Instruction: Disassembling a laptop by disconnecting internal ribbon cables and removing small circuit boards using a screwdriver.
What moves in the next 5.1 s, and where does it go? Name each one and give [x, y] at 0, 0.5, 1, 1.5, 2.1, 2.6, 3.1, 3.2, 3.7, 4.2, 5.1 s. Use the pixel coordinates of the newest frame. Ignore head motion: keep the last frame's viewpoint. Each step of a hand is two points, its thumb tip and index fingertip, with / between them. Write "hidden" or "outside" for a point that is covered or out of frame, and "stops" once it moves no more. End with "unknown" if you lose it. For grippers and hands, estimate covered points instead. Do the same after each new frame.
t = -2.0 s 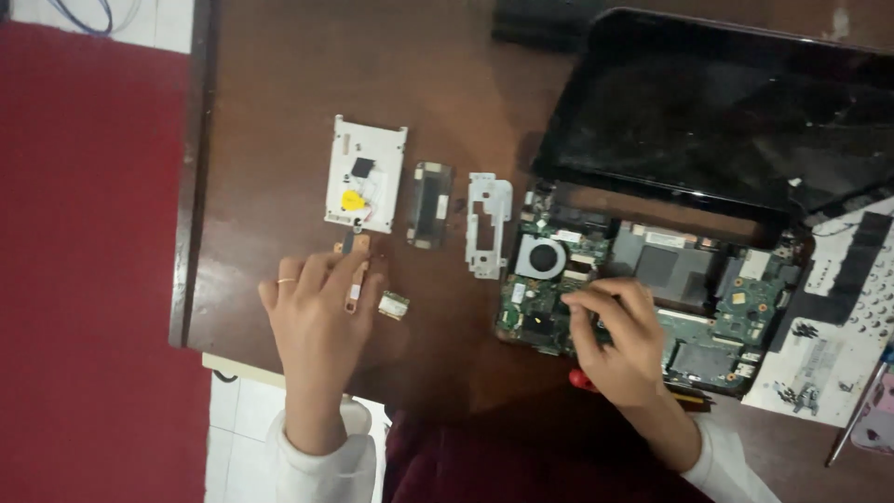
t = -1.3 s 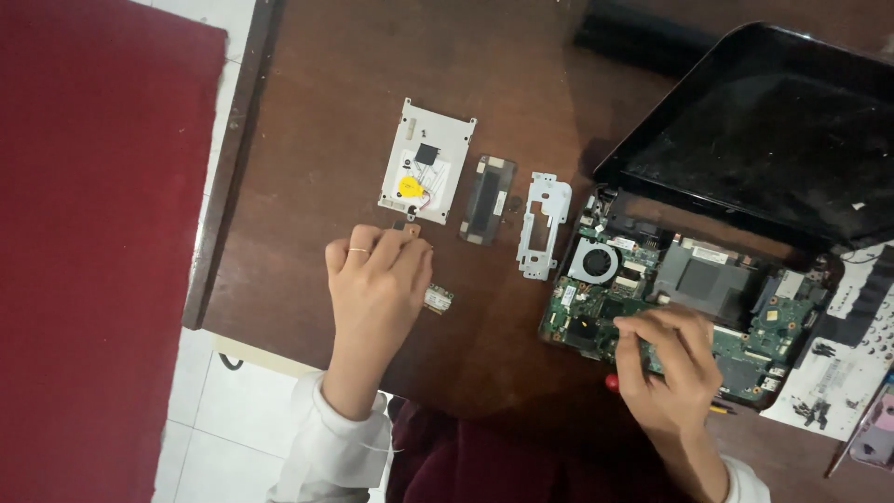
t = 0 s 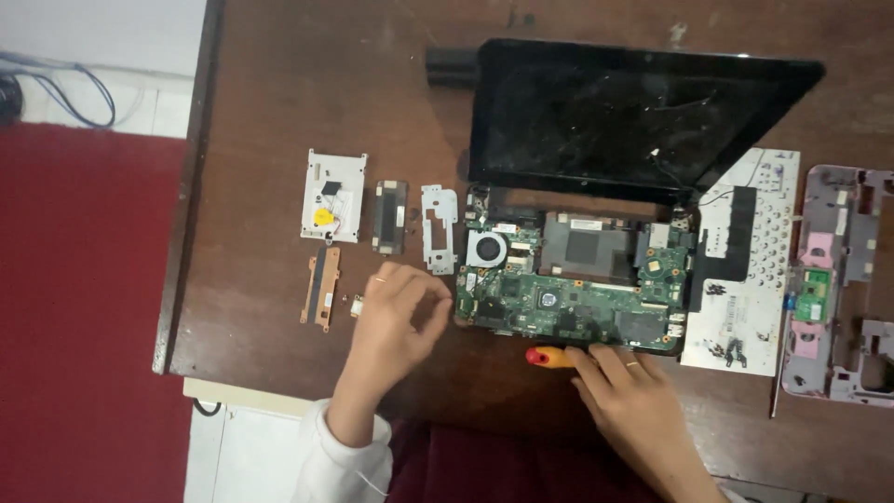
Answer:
yellow screwdriver with red cap: [564, 358] [658, 335] [687, 332] [674, 338] [662, 305] [678, 276] [619, 258] [590, 244] [552, 259] [510, 250] [543, 265]
tiny screw: hidden hidden [549, 291] [543, 289] [543, 280] [555, 269] [520, 250] [502, 239] [492, 247] hidden hidden
left hand: [446, 300]/[446, 301] [521, 281]/[521, 303] [538, 297]/[545, 287] [534, 291]/[541, 282] [538, 287]/[544, 277] [536, 292]/[508, 223] [480, 268]/[478, 285] [482, 265]/[479, 277] [493, 273]/[493, 276] [520, 288]/[486, 284] [539, 274]/[528, 264]
right hand: [580, 377]/[573, 352] [641, 367]/[711, 302] [675, 328]/[787, 351] [656, 336]/[758, 357] [658, 302]/[758, 309] [681, 273]/[784, 265] [613, 267]/[674, 238] [584, 262]/[629, 224] [541, 273]/[570, 239] [527, 278]/[517, 252] [530, 229]/[587, 288]

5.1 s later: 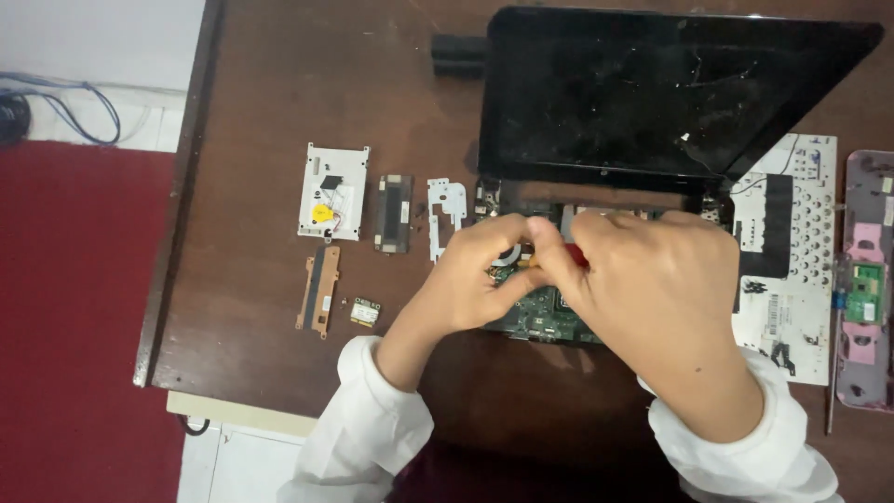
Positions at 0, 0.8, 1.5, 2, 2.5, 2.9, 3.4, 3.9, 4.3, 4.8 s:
yellow screwdriver with red cap: [556, 257] [544, 251] [528, 244] [544, 247] [546, 249] [537, 253] [527, 250] [517, 246] [509, 244] [485, 267]
left hand: [552, 268]/[539, 258] [541, 271]/[530, 240] [516, 243]/[544, 245] [526, 256]/[550, 243] [515, 246]/[545, 215] [534, 267]/[539, 253] [522, 248]/[551, 252] [529, 248]/[524, 236] [526, 267]/[484, 263] [388, 258]/[370, 258]
right hand: [540, 216]/[608, 282] [501, 247]/[578, 259] [534, 253]/[514, 217] [497, 295]/[538, 189] [535, 213]/[580, 274] [486, 287]/[569, 252] [545, 264]/[522, 250] [539, 221]/[530, 246] [512, 251]/[497, 240] [492, 271]/[488, 264]

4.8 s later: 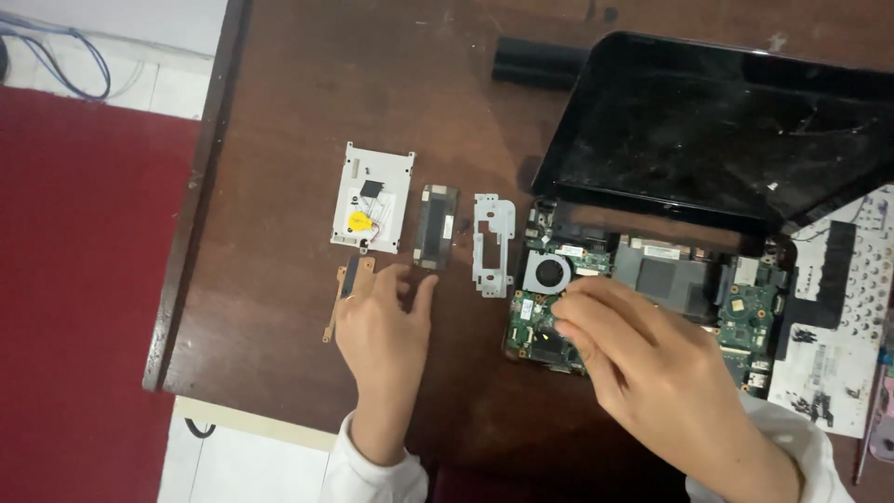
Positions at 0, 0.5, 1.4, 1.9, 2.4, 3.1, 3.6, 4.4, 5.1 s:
yellow screwdriver with red cap: [562, 321] [582, 304] [605, 296] [630, 324] [832, 352] [866, 442] [848, 469] [732, 302] [582, 254]
tiny screw: hidden hidden hidden hidden [655, 338] [686, 375] [685, 375] [597, 271] [520, 228]
left hand: [427, 277]/[408, 276] [422, 272]/[422, 272] [423, 267]/[424, 273] [430, 270]/[436, 275] [644, 340]/[632, 344] [673, 373]/[668, 346] [676, 371]/[667, 347] [566, 327]/[545, 291] [552, 335]/[535, 290]
right hand: [570, 327]/[565, 318] [585, 317]/[579, 294] [573, 303]/[577, 303] [608, 335]/[637, 305] [824, 348]/outside [835, 432]/outside [817, 460]/[804, 425] [698, 307]/[826, 274] [566, 276]/[598, 235]

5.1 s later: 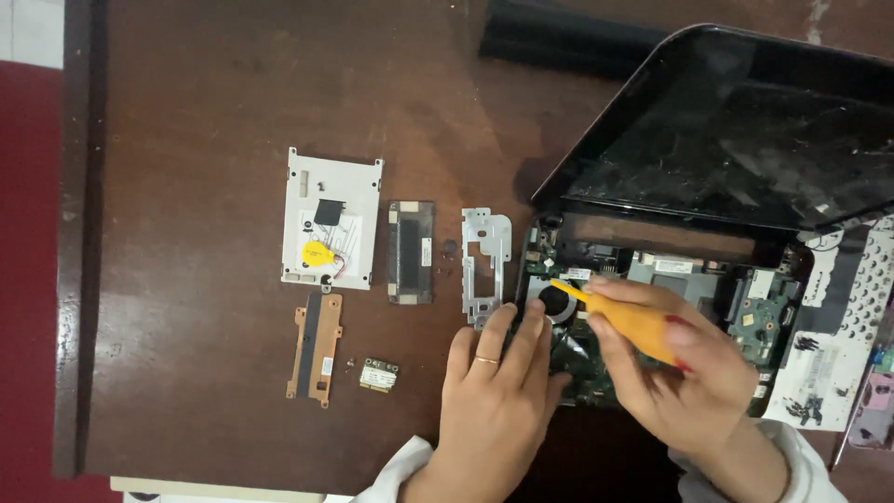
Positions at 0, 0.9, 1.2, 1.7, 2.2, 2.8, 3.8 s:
yellow screwdriver with red cap: [629, 320] [594, 307] [622, 328] [621, 311] [621, 295] [615, 291] [647, 296]
left hand: [564, 370]/[546, 322] [610, 341]/[603, 301] [638, 357]/[640, 326] [636, 345]/[626, 336] [626, 368]/[654, 297] [604, 328]/[633, 291] [593, 327]/[606, 284]
right hand: [597, 329]/[667, 317] [531, 318]/[654, 321] [680, 369]/[585, 323] [633, 280]/[688, 333] [609, 310]/[700, 337] [611, 335]/[639, 318] [610, 341]/[657, 327]

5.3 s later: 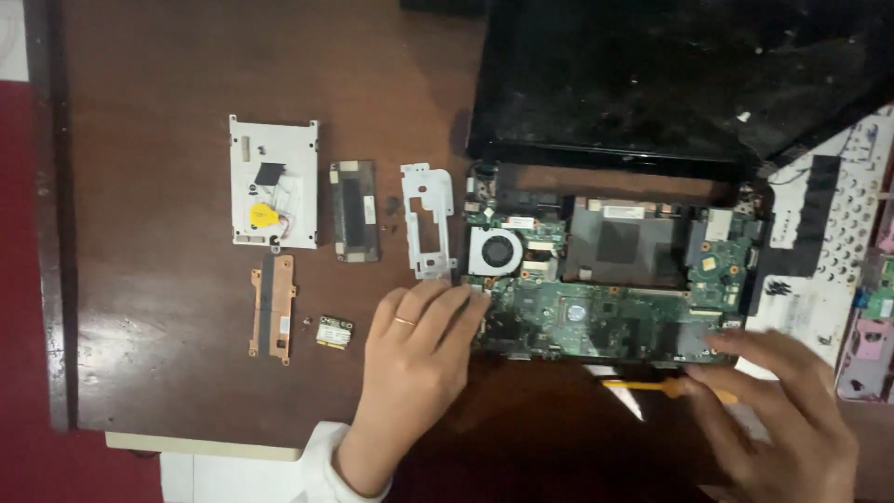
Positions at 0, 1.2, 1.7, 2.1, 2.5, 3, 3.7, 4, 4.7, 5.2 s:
left hand: [468, 312]/[485, 299] [465, 330]/[475, 299] [486, 304]/[486, 305] [463, 286]/[457, 284] [529, 325]/[527, 282] [543, 316]/[541, 277] [544, 301]/[550, 261] [560, 356]/[562, 308] [541, 370]/[546, 310] [279, 344]/[270, 314]
right hand: [687, 383]/[694, 369] [522, 327]/[497, 297] [685, 388]/[672, 361] [656, 380]/[655, 370] [642, 381]/[648, 367] [639, 383]/[648, 368] [646, 386]/[652, 372] [670, 387]/[668, 380] [645, 379]/[651, 376] [655, 387]/[666, 374]

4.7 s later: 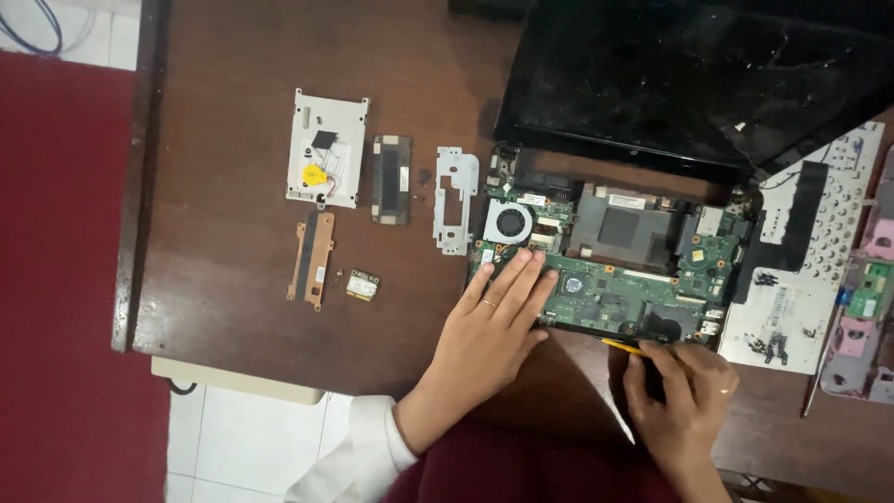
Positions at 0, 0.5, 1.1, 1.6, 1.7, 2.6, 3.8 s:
copper heatsink plate with black strip: [311, 257] [311, 257] [312, 259] [304, 261] [299, 265] [336, 282] [542, 310]
left hand: [546, 331]/[554, 272] [319, 279]/[315, 251] [300, 314]/[317, 218] [308, 306]/[286, 222] [304, 309]/[277, 228] [301, 305]/[281, 230] [522, 317]/[521, 307]
right hand: [640, 352]/[646, 346] [649, 356]/[660, 345] [664, 347]/[659, 338] [667, 350]/[658, 336] [665, 349]/[658, 335] [658, 350]/[654, 342] [594, 354]/[616, 329]

